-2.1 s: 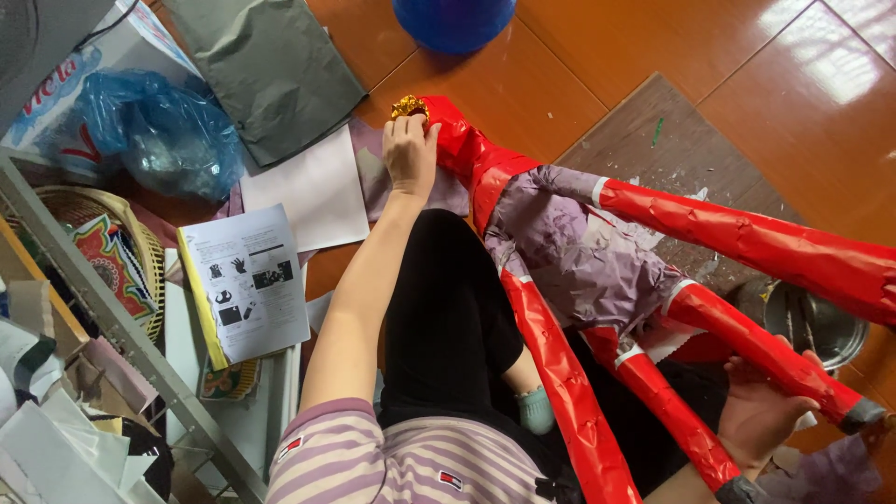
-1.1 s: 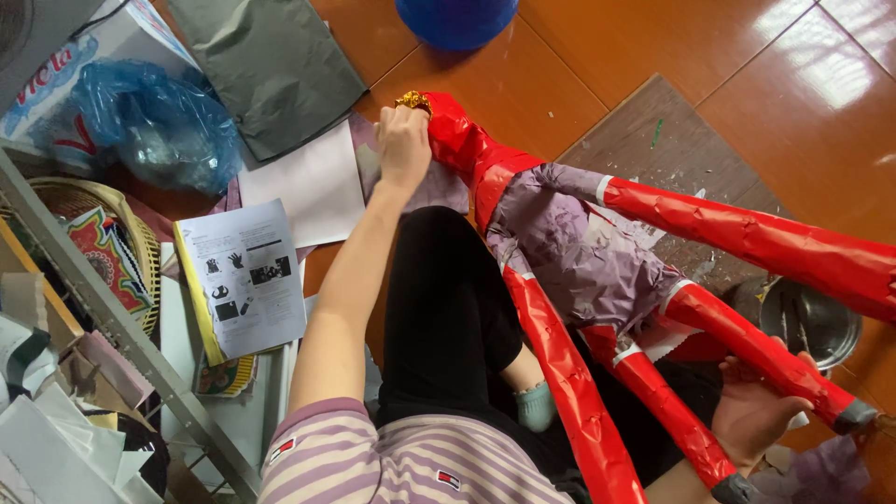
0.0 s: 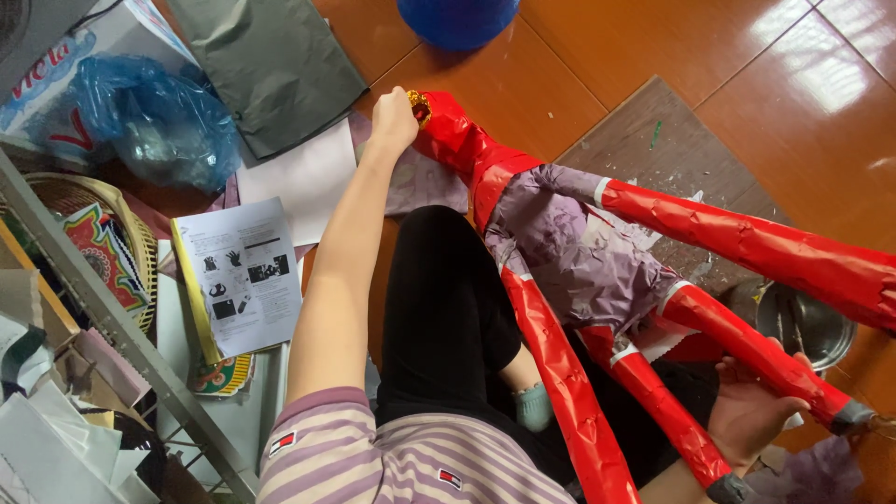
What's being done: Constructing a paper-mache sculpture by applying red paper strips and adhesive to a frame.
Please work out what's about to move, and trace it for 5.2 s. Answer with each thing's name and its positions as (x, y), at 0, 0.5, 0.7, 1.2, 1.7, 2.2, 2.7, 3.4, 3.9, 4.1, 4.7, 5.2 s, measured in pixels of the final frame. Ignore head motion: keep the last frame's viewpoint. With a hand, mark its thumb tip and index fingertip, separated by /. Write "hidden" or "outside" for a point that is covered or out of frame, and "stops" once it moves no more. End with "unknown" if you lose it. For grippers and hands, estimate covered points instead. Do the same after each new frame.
left hand: (403, 116)/(403, 109) (408, 109)/(409, 98) (407, 100)/(412, 104) (405, 101)/(406, 106) (426, 129)/(456, 102) (455, 136)/(460, 132) (461, 136)/(461, 128) (458, 128)/(460, 107) (458, 120)/(459, 114) (414, 79)/(422, 69) (418, 100)/(419, 99) (502, 345)/(539, 280)

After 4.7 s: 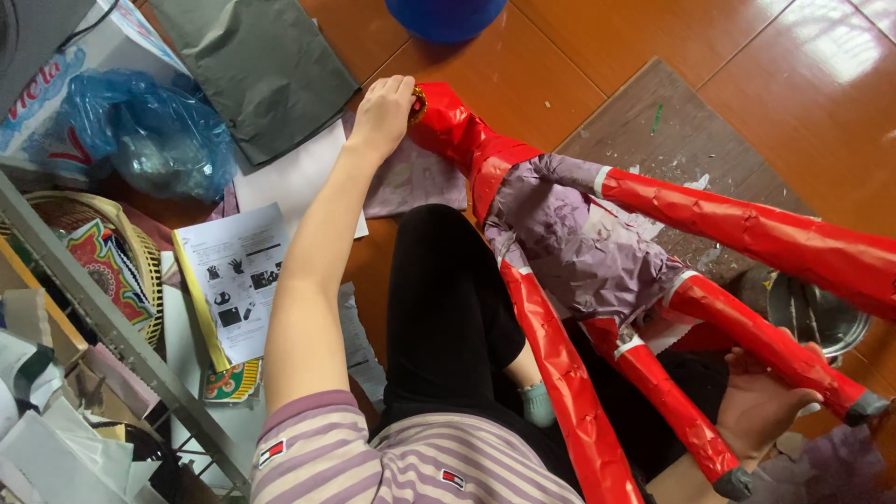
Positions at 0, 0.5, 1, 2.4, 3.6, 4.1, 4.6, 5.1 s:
red paper-mache horse: (580, 241) (570, 245) (629, 213) (574, 163) stops
red paper strip with white back: hidden hidden hidden (674, 324) (566, 266) (575, 255) (558, 257) (559, 253)
thin glue brush: (792, 308) (792, 308) (792, 308) (792, 308) (816, 365) (649, 287) (603, 247) (573, 337)
left hand: (409, 95)/(410, 95) (502, 340)/(537, 272) (523, 170)/(539, 146) (569, 297)/(575, 297) (560, 275)/(557, 273) (576, 257)/(561, 262) (550, 269)/(541, 267) (547, 260)/(542, 263)
right hand: (816, 399)/(810, 345) (811, 389)/(823, 325) (812, 495)/(855, 448) (621, 318)/(620, 320) (777, 401)/(779, 370) (631, 344)/(632, 322) (595, 319)/(592, 286) (553, 373)/(553, 353)

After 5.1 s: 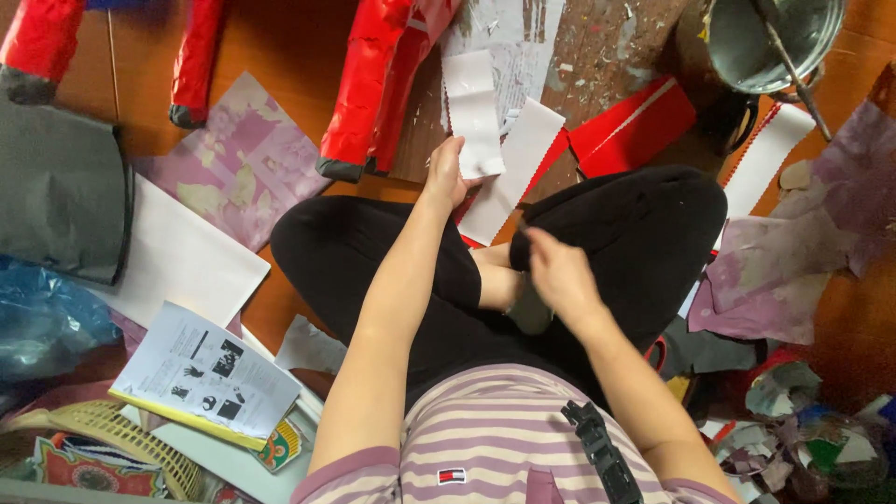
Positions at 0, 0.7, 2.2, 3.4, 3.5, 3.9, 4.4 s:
red paper strip with white back: (473, 113) (475, 121) (478, 121) (476, 125) (476, 126) (480, 125) (498, 163)
thin glue brush: (524, 224) (478, 110) (521, 139) (511, 116) (512, 109) (711, 66) (779, 105)
left hand: (465, 133)/(465, 135) (466, 141)/(464, 147) (470, 141)/(465, 144) (470, 139)/(464, 144) (468, 139)/(463, 144) (470, 140)/(465, 144) (487, 142)/(493, 137)
right hand: (534, 252)/(524, 232) (515, 169)/(497, 134) (544, 199)/(532, 175) (536, 179)/(527, 139) (531, 174)/(520, 136) (694, 128)/(693, 101) (525, 208)/(507, 206)

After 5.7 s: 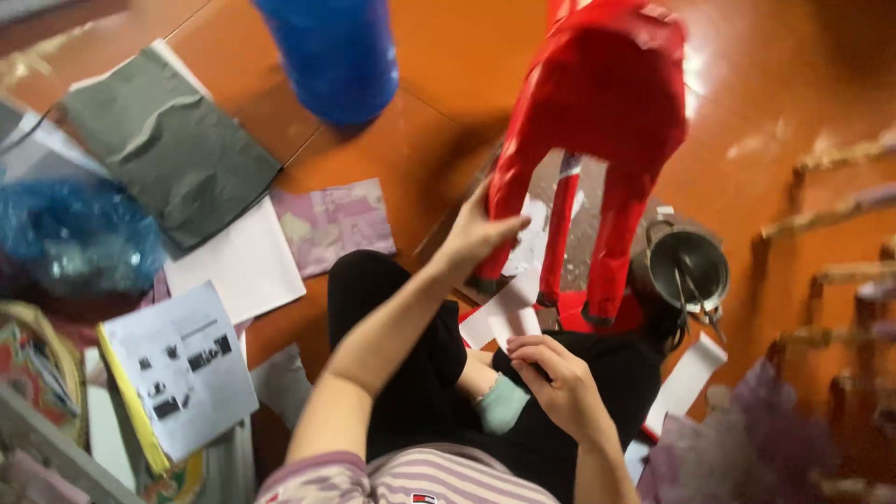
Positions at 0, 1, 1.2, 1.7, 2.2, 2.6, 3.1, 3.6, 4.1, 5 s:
red paper-mache horse: (595, 105) (571, 139) (571, 139) (571, 141) (576, 144) (576, 144) (572, 142) (567, 150) (525, 88) (513, 99)
red paper strip with white back: (514, 319) (571, 173) (572, 176) (573, 177) (570, 182) (571, 175) (571, 173) (556, 185) (517, 108) (489, 114)
left hand: (529, 215)/(513, 176) (560, 184)/(573, 141) (564, 178)/(577, 139) (563, 176)/(574, 137) (542, 205)/(560, 155) (551, 186)/(551, 187) (544, 179)/(540, 188) (496, 244)/(469, 203) (471, 189)/(501, 207) (477, 209)/(504, 222)
right hand: (515, 362)/(515, 361) (605, 152)/(616, 154) (604, 152)/(617, 154) (617, 147)/(632, 147) (570, 201)/(583, 188) (575, 192)/(577, 197) (603, 228)/(623, 215) (551, 187)/(560, 184) (526, 123)/(535, 118) (506, 116)/(516, 120)

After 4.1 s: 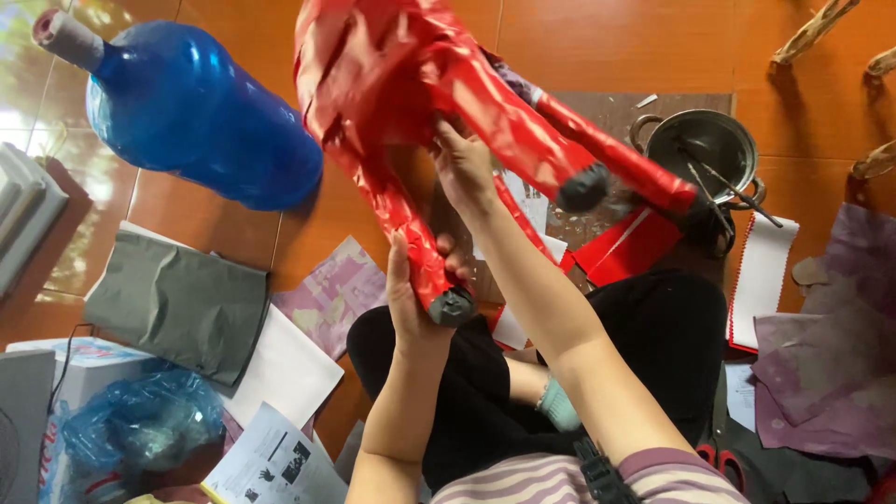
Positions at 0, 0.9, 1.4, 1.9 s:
red paper-mache horse: (413, 84) (407, 100) (386, 106) (377, 117)
red paper strip with white back: (413, 112) (393, 132) (395, 136) (395, 141)
left hand: (396, 239)/(439, 236) (414, 254)/(452, 248) (423, 262)/(458, 262) (445, 272)/(456, 267)
right hand: (431, 121)/(438, 109) (410, 125)/(425, 119) (401, 124)/(399, 124) (392, 170)/(411, 193)

